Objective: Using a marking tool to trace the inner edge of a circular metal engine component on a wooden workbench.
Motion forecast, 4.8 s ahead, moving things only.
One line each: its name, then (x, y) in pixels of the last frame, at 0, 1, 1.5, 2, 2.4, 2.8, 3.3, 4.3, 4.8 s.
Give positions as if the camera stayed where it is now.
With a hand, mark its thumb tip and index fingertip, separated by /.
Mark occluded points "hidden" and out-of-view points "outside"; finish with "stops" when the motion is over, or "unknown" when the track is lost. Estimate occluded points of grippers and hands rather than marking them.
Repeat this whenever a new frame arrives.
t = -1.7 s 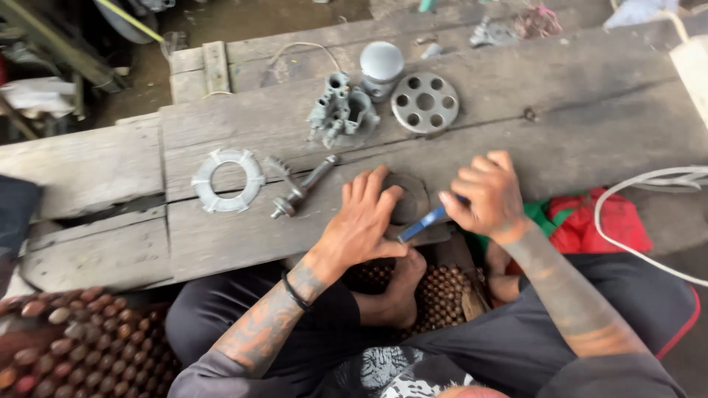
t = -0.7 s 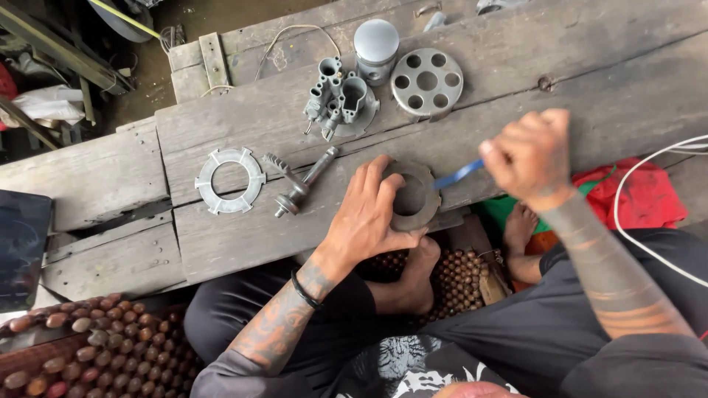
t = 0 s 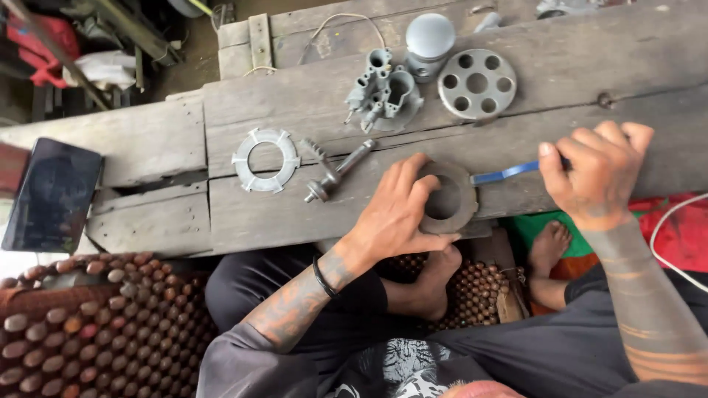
blue-handled brush: (518, 170) (490, 200) (552, 140) (483, 196) (516, 167) (478, 205) (474, 212) hidden hidden
left hand: (453, 240)/(435, 181) (454, 243)/(430, 189) (454, 230)/(428, 179) (455, 232)/(431, 188) (454, 235)/(432, 189) (455, 241)/(434, 192) (454, 240)/(430, 192) (443, 243)/(435, 163) (441, 231)/(439, 153)
right hand: (546, 143)/(559, 165) (473, 200)/(526, 191) (535, 134)/(597, 146) (472, 190)/(524, 186) (500, 162)/(551, 168) (476, 189)/(522, 187) (474, 192)/(524, 192) unknown

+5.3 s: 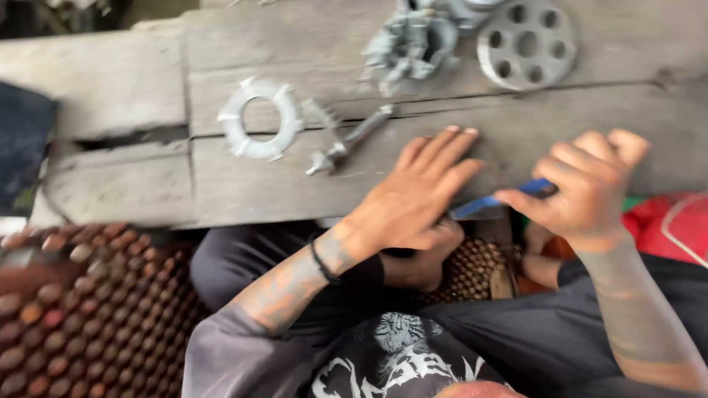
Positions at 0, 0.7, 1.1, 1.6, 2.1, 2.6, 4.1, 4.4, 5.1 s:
blue-handled brush: (498, 199) (577, 154) (551, 177) (568, 170) (539, 190) (521, 187) (569, 152) (577, 141) (565, 147)
dark metal ring plate: hidden (465, 176) (469, 181) (480, 186) (473, 188) (477, 190) (468, 178) (470, 178) (474, 178)
left hand: (449, 234)/(478, 162) (476, 222)/(490, 161) (481, 230)/(490, 151) (474, 235)/(501, 164) (467, 233)/(500, 166) (468, 236)/(497, 170) (446, 234)/(448, 163) (449, 225)/(445, 163) (445, 209)/(460, 144)
right hand: (504, 179)/(557, 181) (553, 154)/(607, 164) (546, 167)/(601, 176) (547, 175)/(602, 177) (528, 185)/(582, 184) (513, 183)/(566, 182) (592, 123)/(614, 158) (590, 131)/(610, 152) (543, 159)/(599, 147)

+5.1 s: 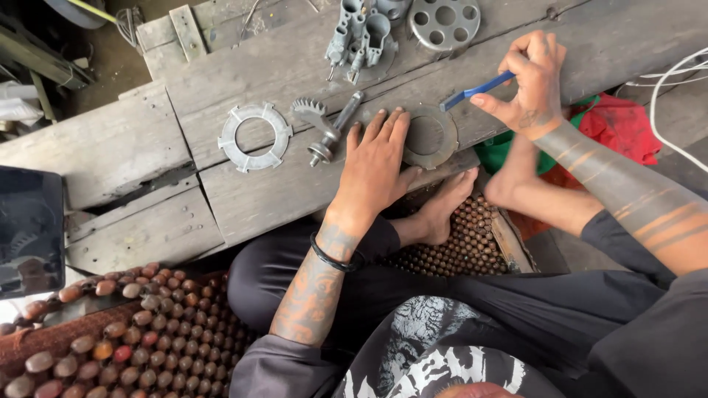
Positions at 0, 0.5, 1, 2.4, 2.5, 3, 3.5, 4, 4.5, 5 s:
blue-handled brush: (479, 90) (472, 100) (475, 116) (477, 113) (482, 115) (500, 111) (495, 99) (489, 119) (503, 99) (490, 96)
dark metal ring plate: (425, 136) (428, 120) (434, 122) (441, 129) (440, 126) (442, 131) (442, 132) (433, 133) (424, 133) (427, 130)
left hand: (413, 171)/(404, 112) (423, 153)/(413, 125) (432, 157)/(419, 127) (448, 168)/(420, 114) (449, 164)/(420, 113) (451, 168)/(424, 116) (453, 165)/(422, 116) (423, 187)/(426, 150) (419, 164)/(423, 150) (419, 165)/(427, 150)
right hand: (468, 103)/(502, 82) (469, 102)/(502, 101) (467, 120)/(506, 100) (467, 118)/(502, 109) (474, 119)/(511, 109) (490, 119)/(521, 103) (486, 108)/(519, 96) (484, 118)/(518, 100) (497, 106)/(522, 90) (482, 107)/(509, 95)

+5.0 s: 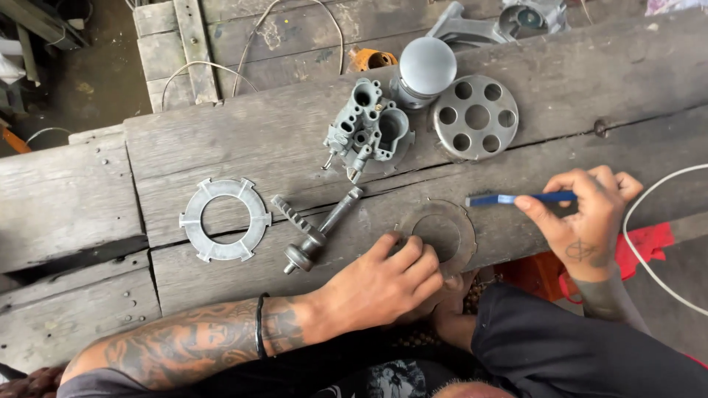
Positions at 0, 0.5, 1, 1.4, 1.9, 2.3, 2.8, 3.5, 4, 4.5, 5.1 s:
blue-handled brush: (518, 199) (503, 202) (499, 235) (521, 204) (517, 232) (529, 197) (514, 247) (494, 205) (496, 240) (517, 215) (522, 217)
dark metal ring plate: (436, 238) (436, 241) (442, 239) (443, 234) (445, 259) (450, 252) (439, 263) (442, 249) (439, 248) (437, 258) (436, 261)
left hand: (419, 280)/(431, 264) (423, 279)/(427, 270) (425, 294)/(428, 251) (432, 282)/(428, 245) (434, 302)/(429, 267) (419, 298)/(432, 263) (408, 304)/(424, 277) (428, 290)/(424, 256) (417, 281)/(425, 272) (412, 295)/(420, 287) (414, 300)/(414, 279)
right hand: (506, 211)/(541, 202) (492, 215)/(527, 206) (497, 231)/(531, 218) (519, 208)/(558, 191) (506, 227)/(557, 211) (515, 202)/(567, 197) (507, 255)/(547, 235) (483, 209)/(521, 206) (492, 232)/(536, 223) (506, 217)/(544, 221) (521, 209)/(556, 216)

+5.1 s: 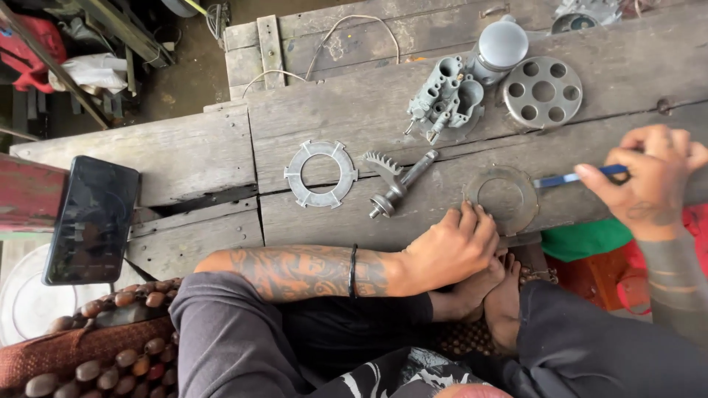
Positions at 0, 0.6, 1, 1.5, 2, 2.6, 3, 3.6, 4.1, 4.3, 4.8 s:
blue-handled brush: (577, 177) (583, 182) (541, 217) (576, 185) (563, 195) (541, 212) (579, 180) (556, 194) (546, 205) (582, 177) (524, 216)
right hand: (576, 168)/(611, 173) (574, 184)/(604, 186) (550, 204)/(578, 202) (577, 183)/(608, 192) (562, 192)/(592, 198) (546, 201)/(573, 199) (570, 181)/(599, 183) (552, 191)/(583, 187) (552, 193)/(585, 192) (568, 178)/(598, 181) (535, 204)/(566, 199)

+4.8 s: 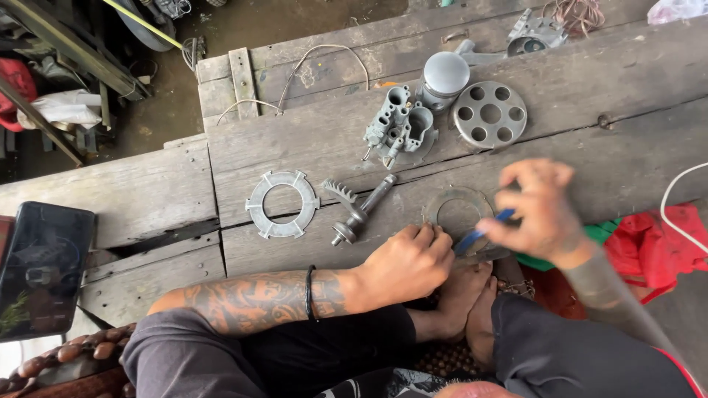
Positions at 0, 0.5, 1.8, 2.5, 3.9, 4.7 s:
blue-handled brush: (482, 230) (537, 193) (519, 194) (548, 179) (496, 218) (518, 213)
right hand: (490, 218)/(520, 211) (525, 196)/(555, 194) (509, 195)/(543, 189) (532, 183)/(558, 184) (507, 196)/(535, 191) (515, 204)/(542, 194)

